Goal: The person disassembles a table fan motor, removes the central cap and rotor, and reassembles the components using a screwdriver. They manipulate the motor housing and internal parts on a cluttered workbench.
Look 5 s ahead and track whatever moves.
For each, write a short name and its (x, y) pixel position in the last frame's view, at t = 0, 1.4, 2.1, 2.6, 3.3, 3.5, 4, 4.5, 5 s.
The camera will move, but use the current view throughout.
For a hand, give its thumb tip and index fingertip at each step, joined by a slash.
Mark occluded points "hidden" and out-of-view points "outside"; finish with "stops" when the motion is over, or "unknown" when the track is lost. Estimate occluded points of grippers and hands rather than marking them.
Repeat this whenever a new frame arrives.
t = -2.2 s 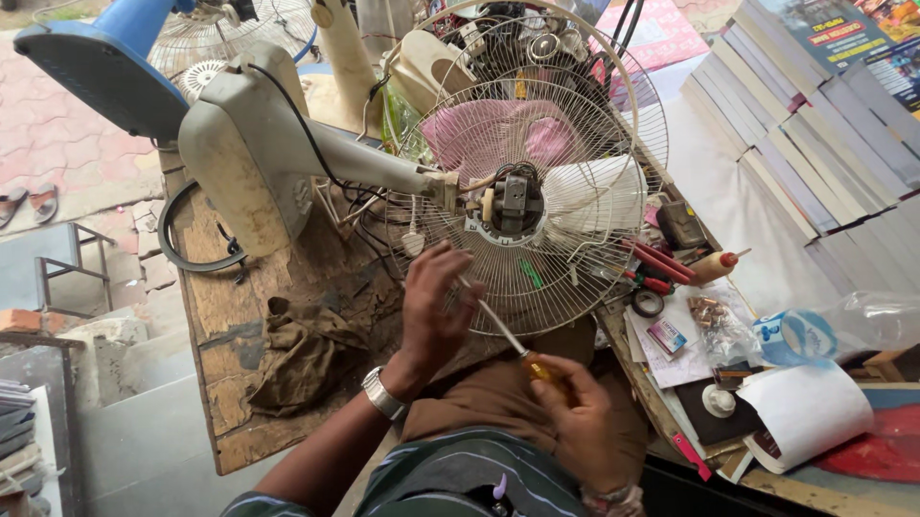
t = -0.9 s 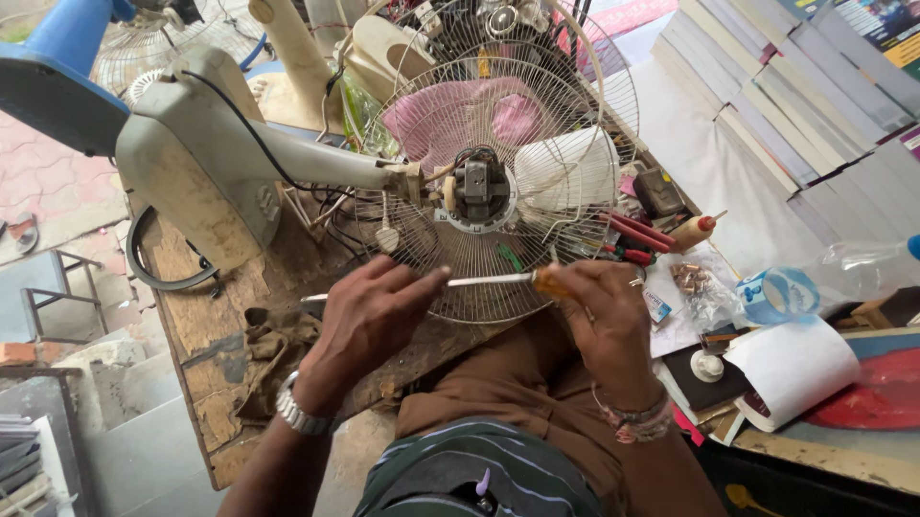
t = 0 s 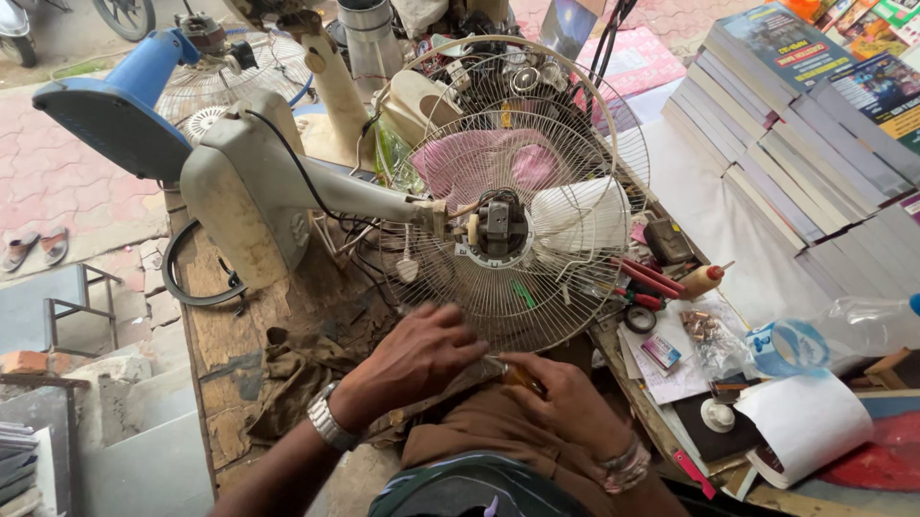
orange-handled screwdriver: (509, 369) (367, 261) (377, 234) (377, 235) (372, 225) (379, 235) (381, 240) (366, 228) (372, 223)
left hand: (476, 361)/(483, 349) (346, 265)/(348, 249) (354, 243)/(353, 225) (356, 243)/(350, 231) (356, 206)/(331, 226) (368, 256)/(346, 263) (380, 265)/(350, 276) (311, 190)/(316, 196) (305, 212)/(319, 212)
right hand: (510, 395)/(502, 358) (465, 234)/(462, 219) (461, 239)/(463, 221) (462, 240)/(462, 221) (462, 237)/(463, 215) (461, 239)/(462, 216) (462, 239)/(462, 219) (454, 230)/(460, 220) (457, 232)/(462, 217)

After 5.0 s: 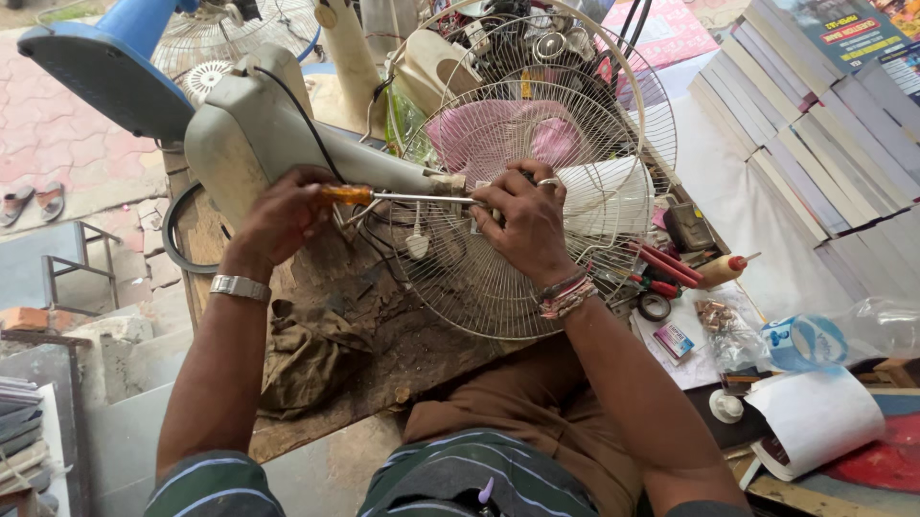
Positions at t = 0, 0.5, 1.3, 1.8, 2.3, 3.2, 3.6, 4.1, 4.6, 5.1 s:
orange-handled screwdriver: (382, 197) (378, 202) (375, 193) (379, 194) (381, 197) (380, 206) (363, 245) (521, 366) (522, 380) (519, 380)
left hand: (313, 184)/(327, 184) (313, 177)/(329, 194) (295, 192)/(311, 184) (312, 171)/(326, 174) (311, 191)/(320, 180) (322, 203)/(330, 196) (328, 250)/(348, 263) (446, 357)/(438, 355) (381, 315)/(374, 321) (372, 340)/(365, 338)
right hand: (472, 211)/(478, 196) (472, 214)/(476, 198) (471, 212)/(477, 195) (472, 211)/(478, 197) (474, 211)/(478, 197) (473, 211)/(477, 196) (495, 265)/(506, 238) (511, 362)/(495, 357) (508, 381)/(495, 379) (510, 379)/(495, 375)

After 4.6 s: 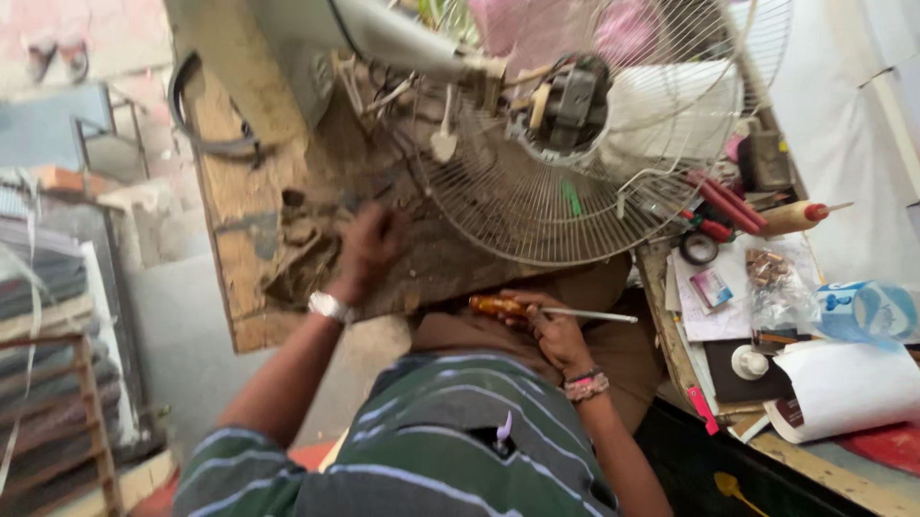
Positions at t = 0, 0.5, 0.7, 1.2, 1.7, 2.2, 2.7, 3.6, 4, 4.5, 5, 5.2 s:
dirty brown rag: (302, 251) (302, 251) (302, 251) (302, 251) (329, 252) (303, 227) stops
left hand: (402, 223)/(394, 227) (389, 248)/(382, 244) (386, 241)/(379, 237) (411, 294)/(423, 281) (351, 197)/(349, 190) (501, 116)/(509, 84) (533, 103)/(535, 92) (540, 106)/(557, 51) (565, 165)/(582, 59) (579, 141)/(591, 36) (571, 147)/(589, 11) (572, 144)/(583, 17)

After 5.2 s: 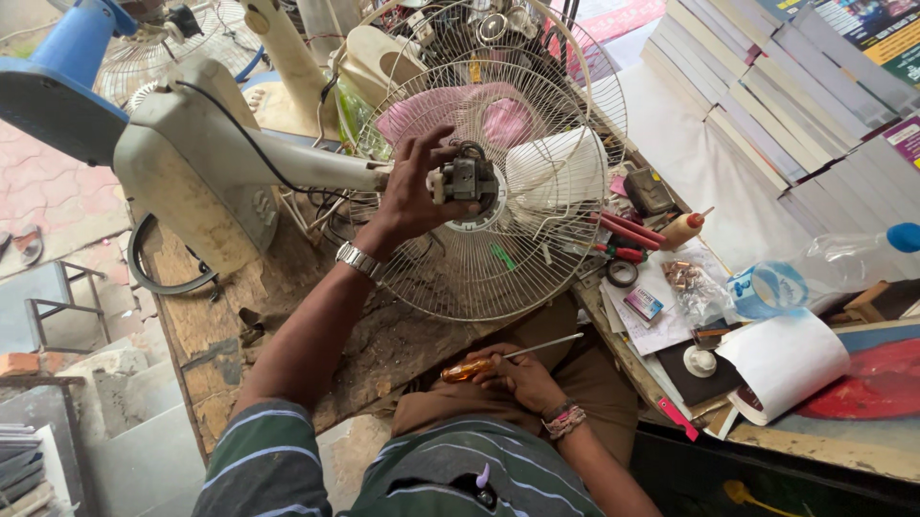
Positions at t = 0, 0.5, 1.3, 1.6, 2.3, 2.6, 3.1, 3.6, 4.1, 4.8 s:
orange-handled screwdriver: (506, 356) (505, 355) (521, 374) (453, 349) (394, 327) (381, 339) stops
grey table fan with wire guard: (374, 175) (367, 185) (358, 188) (364, 183) (361, 186) (361, 184) (358, 185) (354, 182) (350, 183) (334, 184)
left hand: (473, 215)/(448, 127) (502, 169)/(472, 159) (447, 246)/(437, 138) (446, 234)/(447, 137) (445, 232)/(448, 135) (442, 229)/(441, 152) (441, 220)/(442, 181) (442, 224)/(440, 181) (438, 226)/(440, 182) (417, 223)/(417, 180)
right hand: (493, 355)/(476, 356) (495, 353)/(478, 354) (509, 335)/(507, 339) (459, 382)/(456, 350) (407, 353)/(403, 341) (474, 240)/(508, 198) (462, 234)/(486, 143) (449, 222)/(461, 151) (448, 223)/(459, 162) (450, 220)/(447, 163)

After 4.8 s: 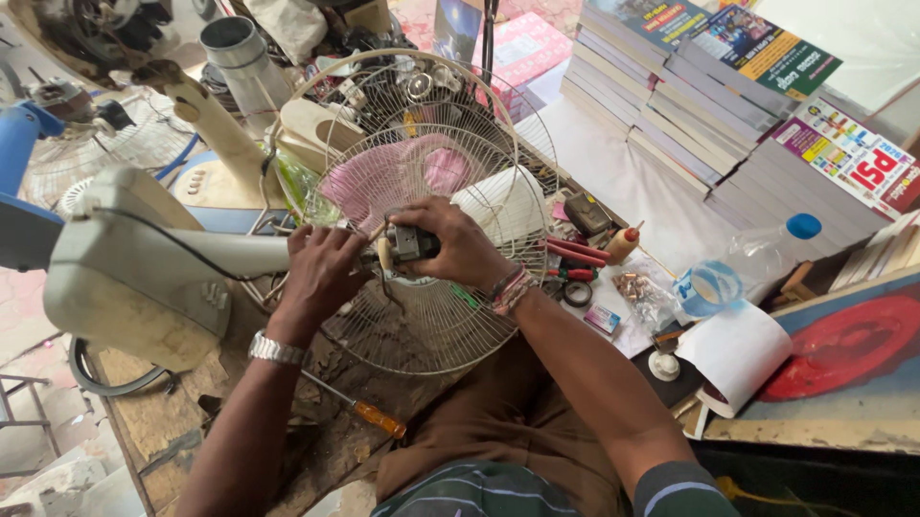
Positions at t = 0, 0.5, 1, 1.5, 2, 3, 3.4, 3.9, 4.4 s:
orange-handled screwdriver: (349, 402) (349, 402) (349, 402) (349, 402) (348, 399) (423, 370) (566, 257) (537, 237) (529, 232)
left hand: (373, 278)/(366, 238) (370, 270)/(366, 239) (369, 275)/(366, 242) (371, 272)/(367, 242) (371, 274)/(366, 242) (391, 297)/(366, 222) (419, 218)/(418, 197) (423, 208)/(425, 203) (424, 210)/(424, 206)
right hand: (402, 272)/(391, 219) (413, 277)/(403, 202) (437, 227)/(431, 212) (438, 225)/(428, 210) (401, 454)/(379, 415) (464, 373)/(462, 359) (625, 273)/(640, 256) (601, 244)/(611, 226) (588, 229)/(594, 213)

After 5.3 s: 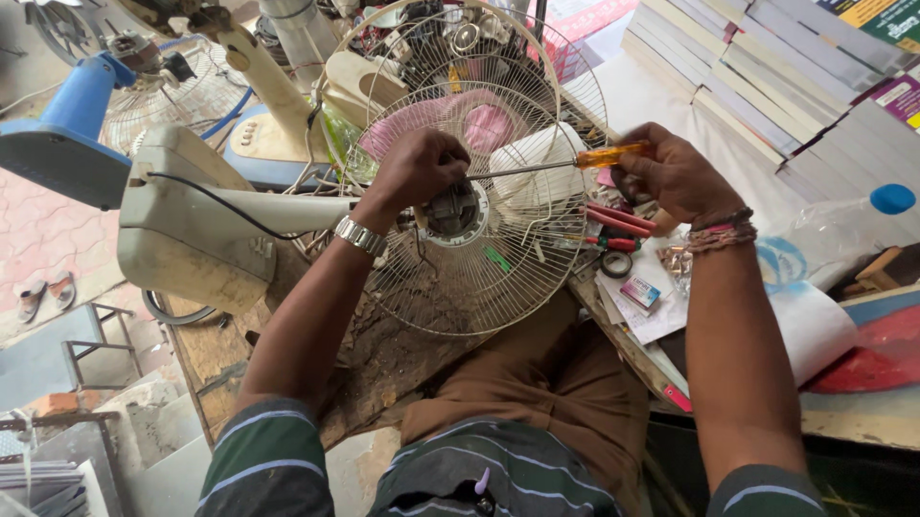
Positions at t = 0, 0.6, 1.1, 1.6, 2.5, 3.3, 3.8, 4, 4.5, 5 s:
orange-handled screwdriver: (566, 164) (566, 161) (568, 163) (571, 167) (569, 171) (568, 177) (570, 177) (568, 182) (568, 199) (450, 344)
grey table fan with wire guard: (342, 211) (343, 216) (348, 216) (351, 215) (341, 214) (345, 213) (344, 215) (347, 214) (318, 210) (352, 218)
left hand: (463, 171)/(465, 165) (464, 172)/(459, 172) (465, 177)/(461, 176) (466, 176)/(462, 178) (460, 167)/(459, 175) (460, 166)/(462, 176) (457, 168)/(459, 177) (457, 168)/(459, 178) (396, 161)/(396, 156) (354, 216)/(347, 203)
right hand: (628, 163)/(621, 154) (632, 136)/(622, 128) (641, 143)/(624, 140) (636, 140)/(624, 134) (645, 149)/(641, 138) (645, 150)/(617, 148) (634, 169)/(635, 143) (637, 170)/(626, 151) (625, 210)/(624, 191) (493, 358)/(488, 345)

